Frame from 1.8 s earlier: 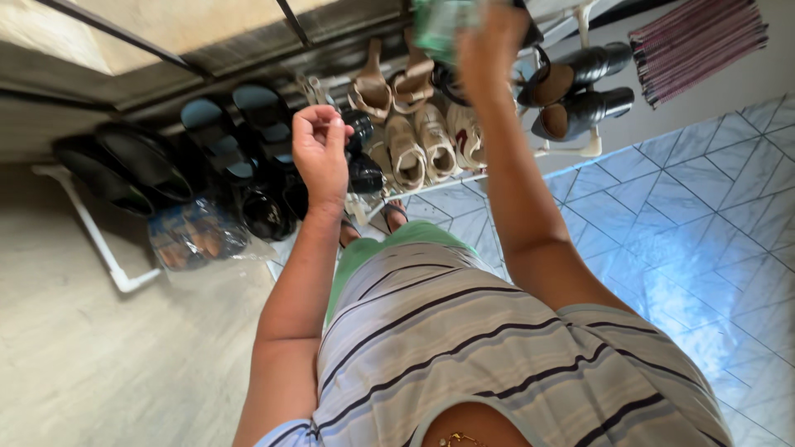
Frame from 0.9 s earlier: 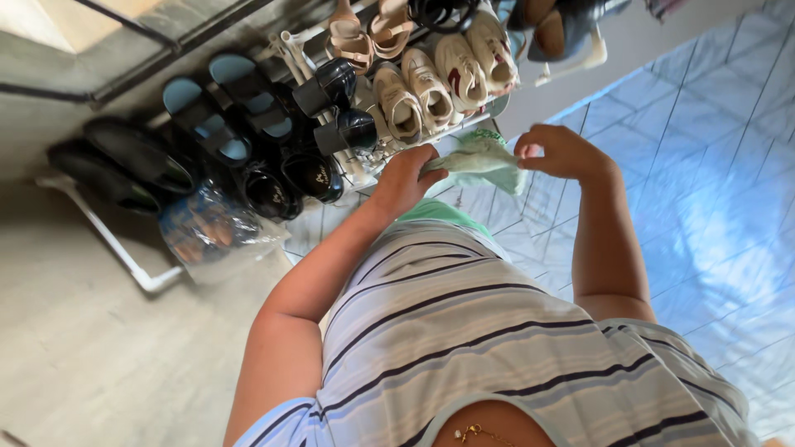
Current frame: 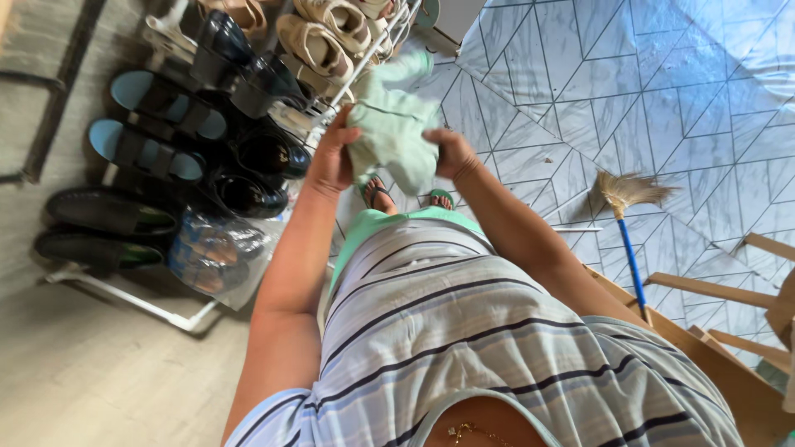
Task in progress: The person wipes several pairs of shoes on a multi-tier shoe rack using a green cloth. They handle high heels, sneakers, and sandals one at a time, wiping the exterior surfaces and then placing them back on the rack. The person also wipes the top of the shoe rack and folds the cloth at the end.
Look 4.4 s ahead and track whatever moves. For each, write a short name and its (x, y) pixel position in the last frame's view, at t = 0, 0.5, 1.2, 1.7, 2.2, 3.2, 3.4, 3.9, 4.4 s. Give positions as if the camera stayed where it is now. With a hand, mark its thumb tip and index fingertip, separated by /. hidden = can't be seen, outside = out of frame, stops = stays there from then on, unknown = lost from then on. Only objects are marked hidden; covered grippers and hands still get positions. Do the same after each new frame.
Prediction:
green patterned cloth: (395, 127) (439, 133) (404, 133) (419, 143) (405, 142) (402, 89) (398, 95) (404, 100) (395, 95)
left hand: (357, 133)/(366, 104) (400, 126)/(381, 121) (366, 132)/(379, 110) (387, 143)/(415, 120) (386, 170)/(383, 132) (370, 79)/(397, 51) (341, 100)/(376, 66) (330, 109)/(365, 92) (367, 113)/(325, 105)
right hand: (427, 133)/(405, 131) (441, 121)/(430, 113) (453, 116)/(445, 109) (420, 166)/(408, 160) (440, 115)/(429, 121) (404, 106)/(387, 80) (401, 89)/(381, 89) (411, 88)/(392, 90) (424, 51)/(413, 40)

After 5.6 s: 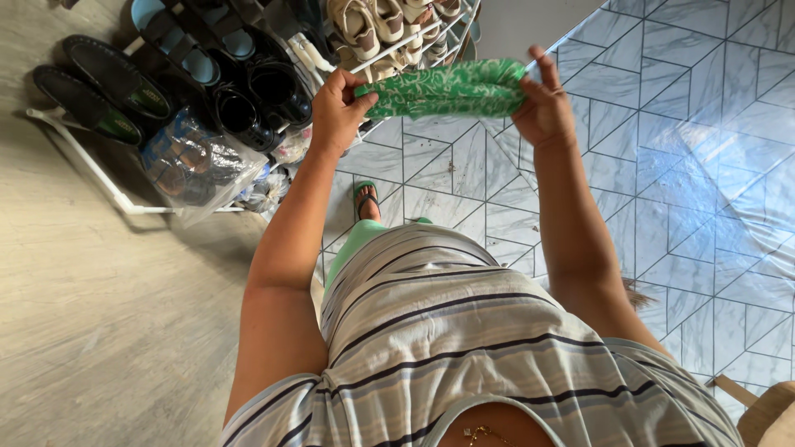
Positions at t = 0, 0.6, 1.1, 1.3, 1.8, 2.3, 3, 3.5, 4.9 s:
green patterned cloth: (441, 92) (433, 119) (431, 110) (422, 111) (457, 155) (449, 134) (396, 103) (364, 98) (387, 116)
left hand: (376, 95)/(365, 86) (370, 92)/(359, 88) (357, 93)/(348, 85) (353, 97)/(344, 77) (455, 154)/(461, 105) (459, 93)/(468, 84) (343, 82)/(344, 53) (294, 100)/(273, 96) (360, 148)/(362, 132)
right hand: (516, 85)/(526, 59) (521, 86)/(522, 90) (517, 96)/(524, 84) (526, 90)/(536, 90) (461, 125)/(465, 110) (513, 96)/(511, 104) (449, 71)/(425, 69) (445, 59)/(443, 36) (435, 121)/(427, 70)

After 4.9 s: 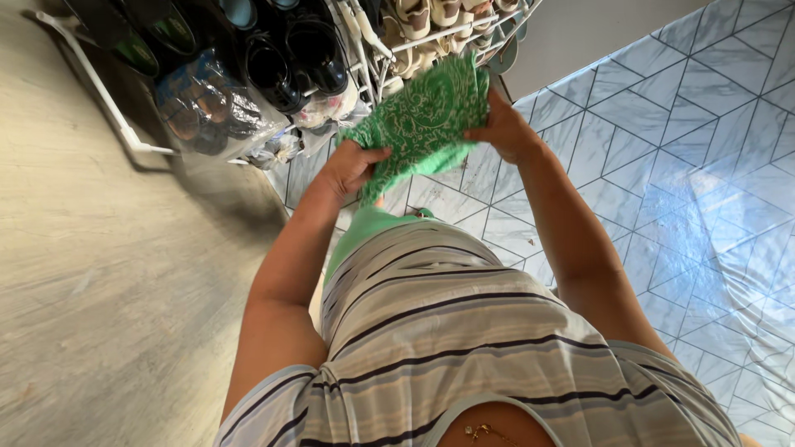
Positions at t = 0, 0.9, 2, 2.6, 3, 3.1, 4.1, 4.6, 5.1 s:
green patterned cloth: (420, 122) (418, 107) (207, 96) (181, 66) (170, 90) (167, 90) (203, 57) (112, 46) (81, 18)
left hand: (388, 147)/(391, 132) (372, 117)/(359, 105) (201, 112)/(185, 81) (169, 78)/(170, 74) (161, 93)/(159, 83) (195, 100)/(144, 64) (239, 86)/(187, 85) (193, 83)/(159, 79) (115, 49)/(125, 55)
right hand: (466, 136)/(467, 87) (477, 93)/(480, 71) (307, 33)/(306, 18) (265, 8)/outside (251, 9)/outside (216, 12)/outside (253, 23)/outside outside outside

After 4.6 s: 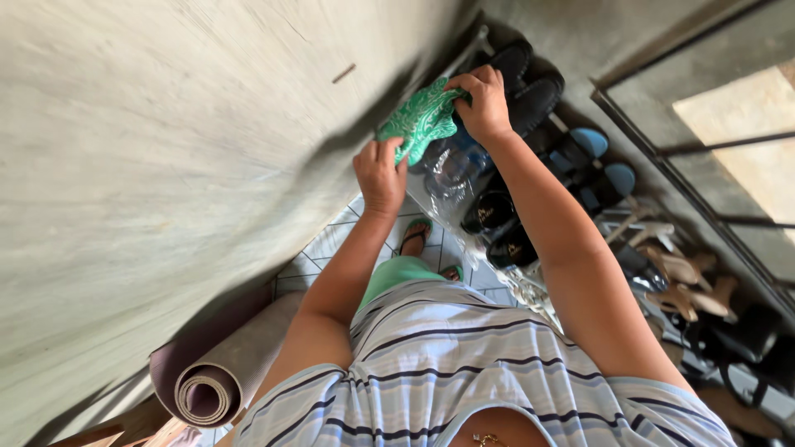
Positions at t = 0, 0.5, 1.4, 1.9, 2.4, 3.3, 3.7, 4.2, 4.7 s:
green patterned cloth: (420, 120) (404, 54) (392, 30) (401, 54) (408, 24) (397, 76) stops
small thin brown stick-like piece: (344, 73) (344, 73) (344, 73) (344, 73) (344, 73) (344, 73) (343, 43) hidden hidden
left hand: (407, 157)/(401, 140) (381, 64)/(377, 66) (400, 77)/(381, 43) (387, 85)/(382, 52) (393, 102)/(400, 98) (359, 215)/(357, 202) (358, 220)/(354, 207) (359, 216)/(357, 202) (441, 191)/(450, 170)
right hand: (460, 104)/(450, 87) (441, 21)/(440, 7) (415, 39)/(399, 21) (416, 37)/(408, 27) (427, 60)/(431, 29) (324, 55)/(330, 59) (317, 48)/(331, 60) (363, 101)/(370, 117) (743, 76)/(725, 53)

